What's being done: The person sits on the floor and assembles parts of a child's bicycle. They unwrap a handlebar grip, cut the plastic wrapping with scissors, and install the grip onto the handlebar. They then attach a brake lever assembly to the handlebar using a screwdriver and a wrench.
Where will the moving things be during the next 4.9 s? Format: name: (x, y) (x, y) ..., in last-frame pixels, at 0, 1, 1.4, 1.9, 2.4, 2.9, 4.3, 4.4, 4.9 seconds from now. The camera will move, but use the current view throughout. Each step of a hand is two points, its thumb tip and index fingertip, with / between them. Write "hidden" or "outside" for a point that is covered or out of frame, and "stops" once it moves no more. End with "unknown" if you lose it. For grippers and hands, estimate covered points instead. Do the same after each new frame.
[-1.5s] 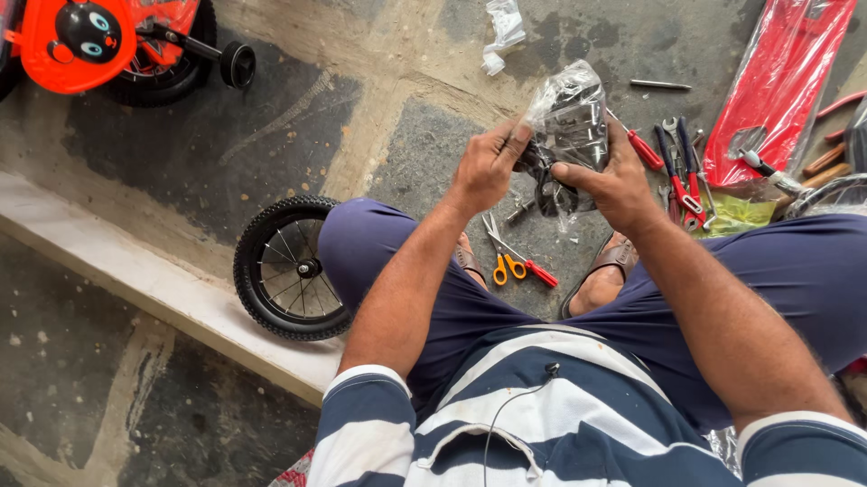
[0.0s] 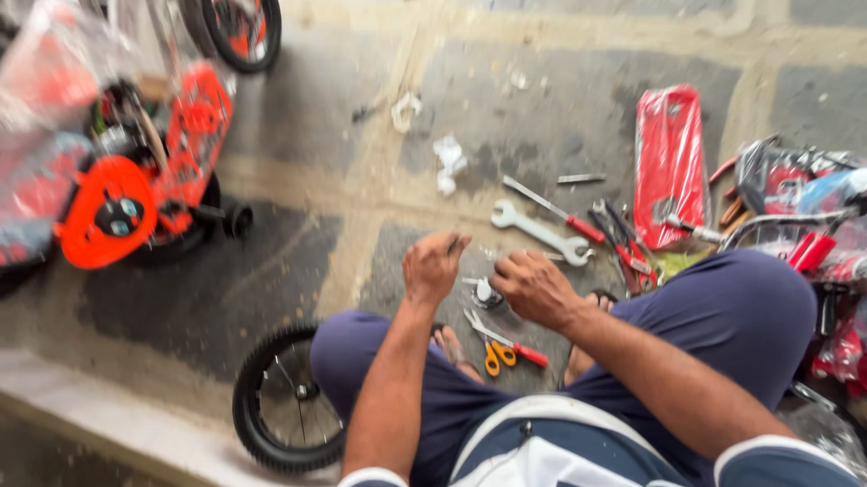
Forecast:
clear plastic water bottle: hidden (481, 233) (477, 225) (490, 222) (489, 213) (519, 218) (498, 268) (491, 262) (500, 260)
black bottle lid: hidden hidden hidden (574, 248) (536, 246) (536, 238) (493, 249) (494, 250) (507, 317)
clear plastic bag: hidden (477, 230) (474, 220) (514, 222) (506, 211) (427, 207) hidden hidden hidden
black bottle clamp bracket: hidden hidden hidden (426, 217) (437, 212) (421, 222) (452, 303) stops
left hand: (470, 237)/(461, 241) (553, 251)/(541, 252) (587, 270)/(583, 268) (427, 214)/(428, 199) (421, 215)/(420, 191) (378, 213)/(379, 207) (363, 413)/(360, 429) (344, 410)/(337, 415) (502, 264)/(507, 239)
right hand: (508, 289)/(501, 284) (490, 256)/(494, 252) (533, 231)/(548, 234) (530, 227)/(517, 209) (553, 209)/(528, 203) (571, 216)/(557, 213) (527, 269)/(527, 245) (523, 257)/(524, 243) (533, 258)/(526, 259)

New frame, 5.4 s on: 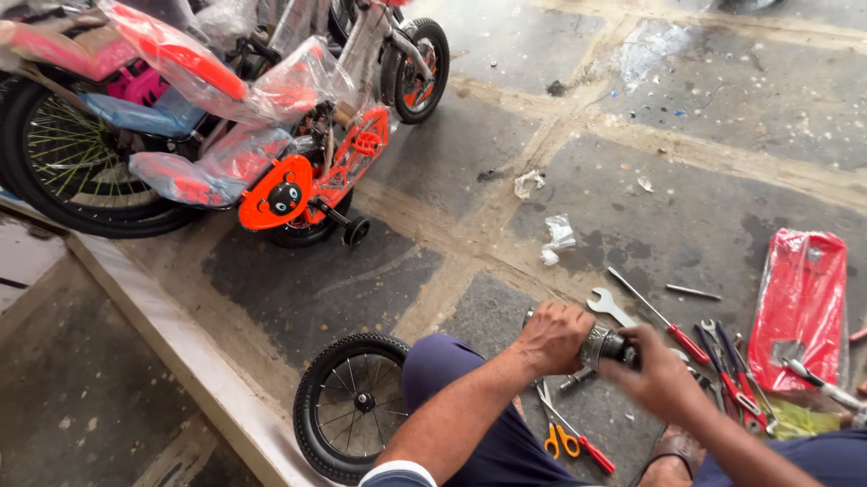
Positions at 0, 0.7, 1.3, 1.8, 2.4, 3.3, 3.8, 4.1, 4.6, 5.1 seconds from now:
clear plastic water bottle: (574, 341) (551, 311) (545, 307) (554, 301) (557, 295) (555, 285) (561, 284) (559, 287) (565, 293) (574, 307)
black bottle lid: (622, 353) hidden hidden hidden (617, 400) (609, 404) stops
left hand: (582, 352)/(582, 327) (549, 330)/(546, 293) (581, 333)/(580, 315) (570, 329)/(576, 310) (565, 320)/(558, 273) (563, 309)/(548, 257) (564, 309)/(544, 253) (564, 315)/(548, 258) (568, 316)/(558, 267) (591, 332)/(591, 276)
right hand: (606, 361)/(618, 327) (584, 381)/(595, 364) (599, 305)/(569, 300) (583, 306)/(579, 315) (596, 406)/(595, 400) (644, 401)/(656, 404) (578, 385)/(592, 374) (505, 373)/(506, 362) (493, 414)/(491, 401) (580, 315)/(582, 301)

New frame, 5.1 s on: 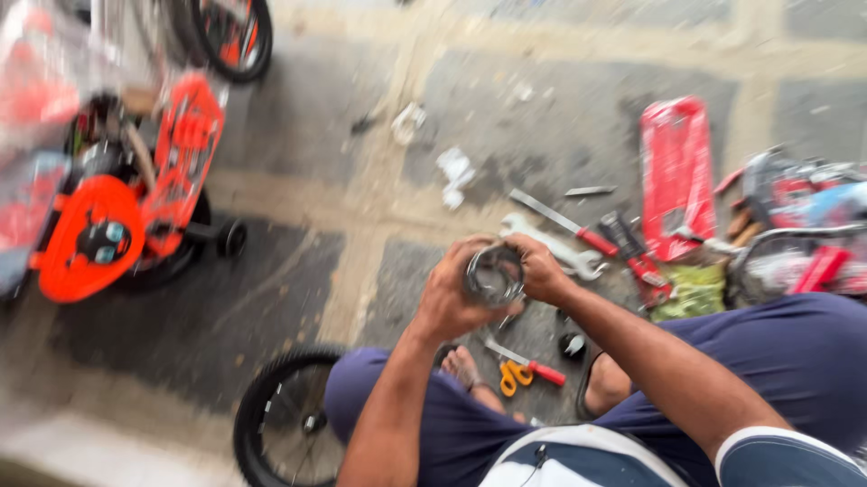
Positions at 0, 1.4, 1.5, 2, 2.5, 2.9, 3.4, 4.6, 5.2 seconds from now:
clear plastic water bottle: (493, 275) (544, 243) (541, 245) (518, 319) (514, 316) (522, 327) (529, 346) (522, 265) (503, 261)
clear plastic bag: hidden (469, 271) (470, 266) (491, 253) (494, 278) (510, 270) (507, 277) (506, 262) (509, 250)
left hand: (518, 308)/(499, 248) (437, 252)/(443, 234) (430, 250)/(435, 231) (459, 256)/(472, 242) (473, 260)/(492, 248) (482, 276)/(506, 261) (466, 256)/(486, 234) (517, 290)/(508, 233) (493, 290)/(491, 227)
right hand: (501, 272)/(498, 256) (584, 258)/(600, 232) (576, 262)/(596, 230) (523, 344)/(490, 263) (520, 340)/(493, 264) (523, 342)/(509, 290) (542, 367)/(522, 280) (524, 293)/(513, 244) (524, 308)/(539, 240)

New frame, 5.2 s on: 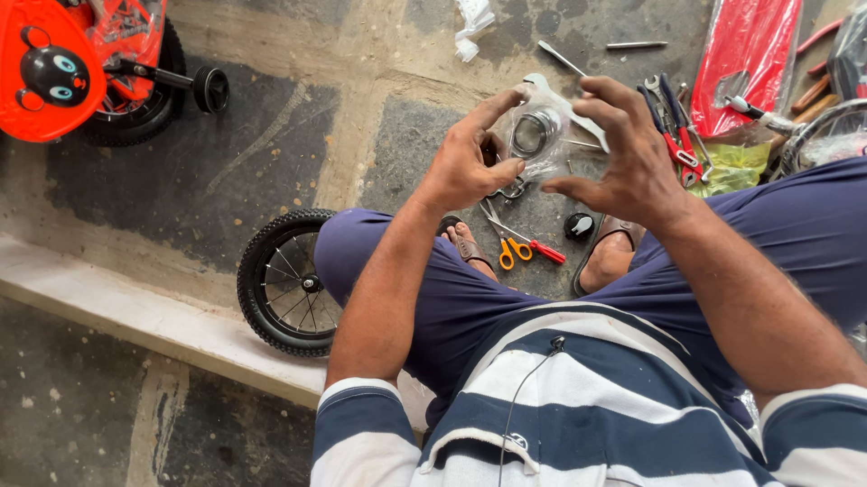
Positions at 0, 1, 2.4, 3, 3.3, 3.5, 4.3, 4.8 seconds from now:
clear plastic water bottle: (528, 135) (480, 327) (508, 290) (508, 188) (521, 173) (527, 182) (512, 267) (511, 276)
black bottle lid: (578, 226) (578, 226) hidden (573, 261) (567, 263) (562, 244) (548, 267) (547, 276)
clear plastic bag: (535, 133) (475, 279) (515, 284) (514, 193) (526, 176) (534, 186) (518, 272) (518, 280)
left hand: (513, 170)/(519, 90) (478, 283)/(473, 261) (551, 313)/(519, 238) (541, 213)/(492, 147) (547, 201)/(505, 130) (546, 209)/(522, 135) (526, 303)/(526, 247) (526, 317)/(519, 259)
right hand: (547, 192)/(579, 104) (502, 255)/(486, 242) (536, 307)/(522, 281) (570, 262)/(568, 247) (561, 253)/(562, 250) (559, 250)/(555, 231) (562, 298)/(534, 246) (551, 309)/(536, 251)

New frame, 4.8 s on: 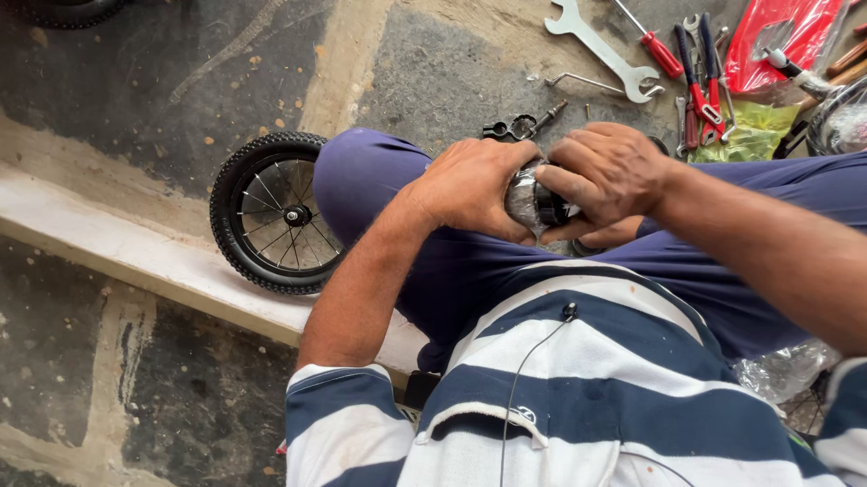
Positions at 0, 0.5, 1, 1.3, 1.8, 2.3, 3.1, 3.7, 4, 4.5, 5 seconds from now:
clear plastic water bottle: (515, 193) (509, 187) (514, 177) (511, 177) (515, 174) (517, 170) (262, 186) hidden hidden hidden hidden
black bottle lid: (551, 198) (544, 190) (548, 161) (548, 175) (546, 164) (548, 164) (225, 143) hidden hidden hidden hidden
clear plastic bag: (522, 199) (515, 190) (520, 181) (519, 182) (521, 180) (513, 177) (273, 190) hidden hidden hidden hidden
bicycle handlebar with red pad: (829, 106) (829, 106) (829, 106) (829, 106) (829, 106) (829, 106) (829, 106) (808, 148) (845, 119) outside outside
left hand: (527, 240)/(525, 176) (526, 227)/(529, 167) (534, 204)/(528, 142) (534, 211)/(534, 158) (533, 203)/(523, 151) (541, 217)/(544, 141) (373, 137)/(332, 103) (420, 186)/(408, 176) (382, 197)/(373, 198) (439, 67)/(421, 34) (641, 104)/(608, 81)
right hand: (553, 234)/(546, 166) (529, 218)/(546, 148) (524, 150)/(536, 129) (525, 179)/(543, 138) (522, 154)/(549, 127) (556, 200)/(569, 112) outside (745, 194)/(780, 206) (787, 186)/(795, 180) outside outside

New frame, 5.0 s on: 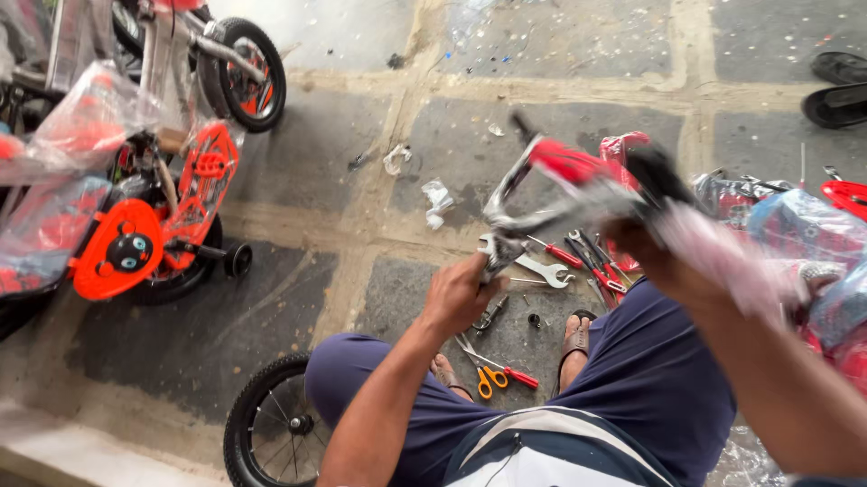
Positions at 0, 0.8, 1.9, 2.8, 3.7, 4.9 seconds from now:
bicycle handlebar with red pad: (555, 196) (525, 218) (522, 236) (521, 240) (526, 248) (537, 226)
left hand: (509, 277)/(488, 267) (499, 302)/(509, 280) (503, 308)/(499, 303) (474, 292)/(470, 292) (480, 320)/(493, 317) (494, 289)/(471, 260)
right hand: (676, 219)/(650, 176) (499, 225)/(493, 245) (493, 238)/(494, 252) (482, 240)/(488, 247) (492, 252)/(488, 255) (510, 201)/(507, 220)

